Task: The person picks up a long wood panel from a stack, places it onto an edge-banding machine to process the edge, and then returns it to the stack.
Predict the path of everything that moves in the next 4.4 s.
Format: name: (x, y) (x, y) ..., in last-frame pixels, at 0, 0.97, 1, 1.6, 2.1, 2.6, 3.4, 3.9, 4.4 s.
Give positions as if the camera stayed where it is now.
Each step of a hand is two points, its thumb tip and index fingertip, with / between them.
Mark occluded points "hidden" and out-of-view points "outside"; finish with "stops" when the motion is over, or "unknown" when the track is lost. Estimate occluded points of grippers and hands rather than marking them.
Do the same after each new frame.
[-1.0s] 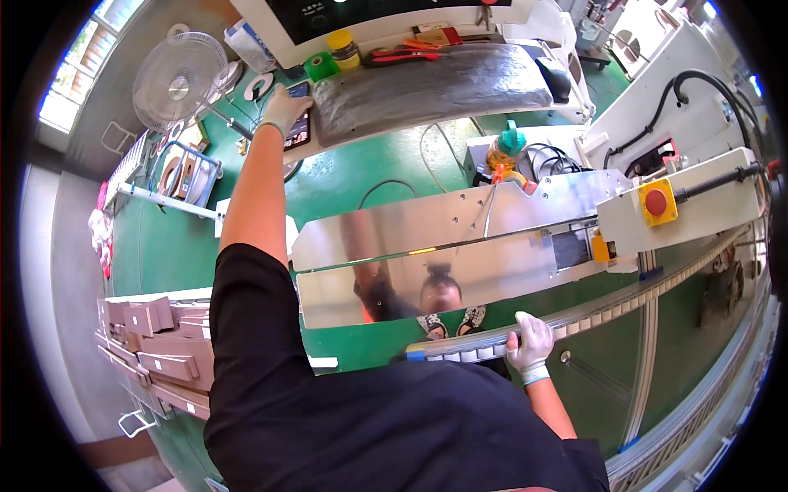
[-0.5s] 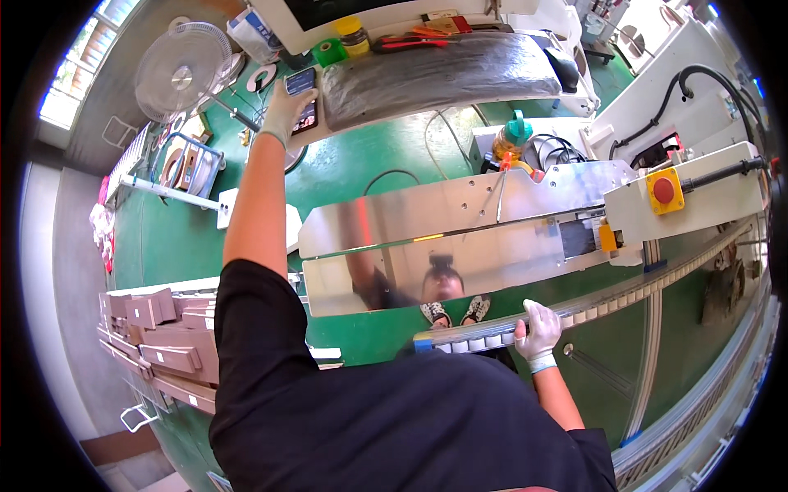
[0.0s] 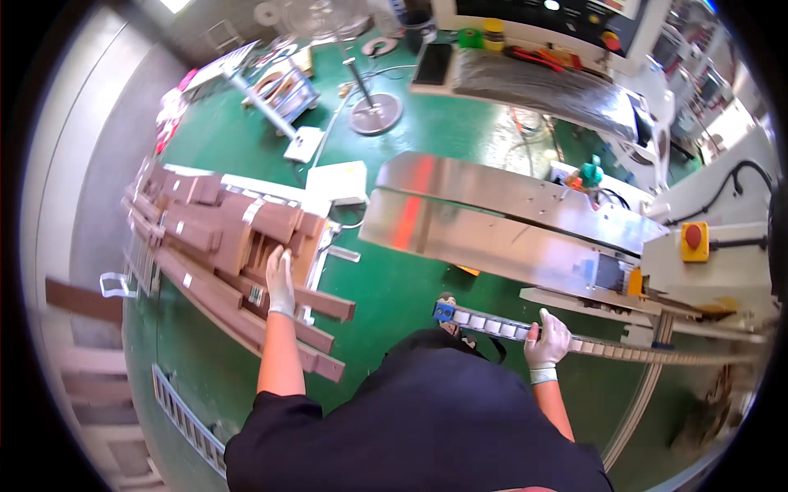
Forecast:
long narrow brown wood panel: (215, 303) (182, 314) (181, 315) (199, 346) (305, 446) (434, 475) (535, 392) (568, 359) (585, 343)
left hand: (283, 254)/(283, 248) (278, 329)/(287, 338) (277, 330)/(286, 339) (249, 320)/(265, 319) (319, 402)/(331, 398) (448, 407)/(458, 403) (515, 342)/(513, 343) (571, 307)/(562, 315) (586, 300)/(583, 312)
right hand: (535, 326)/(543, 311) (318, 364)/(309, 338) (316, 365)/(306, 338) (405, 433)/(395, 400) outside outside (516, 424)/(519, 423) (526, 435)/(521, 443) (539, 442)/(529, 454)

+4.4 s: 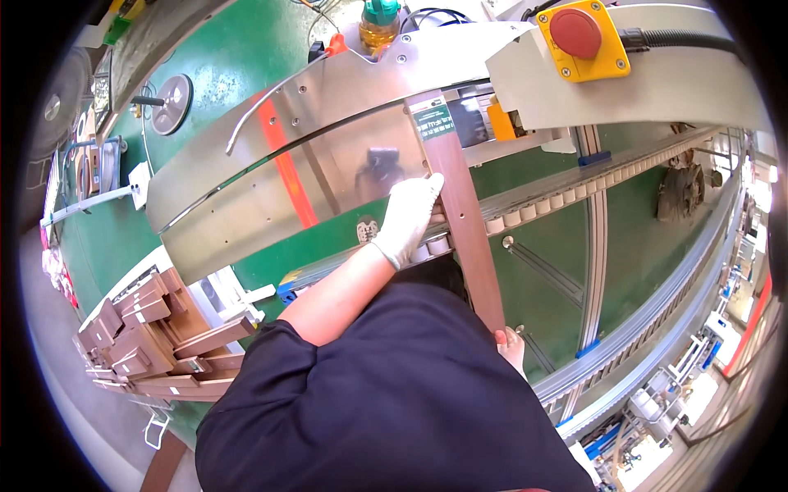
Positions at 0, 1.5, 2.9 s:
long narrow brown wood panel: (468, 234) (636, 228) hidden
long narrow brown wood panel: (175, 390) (175, 390) (200, 392)
left hand: (439, 177)/(448, 188) (448, 237)/(433, 226) (246, 380)/(254, 366)
right hand: (496, 332)/(499, 339) (497, 217)/(502, 190) (330, 368)/(300, 353)

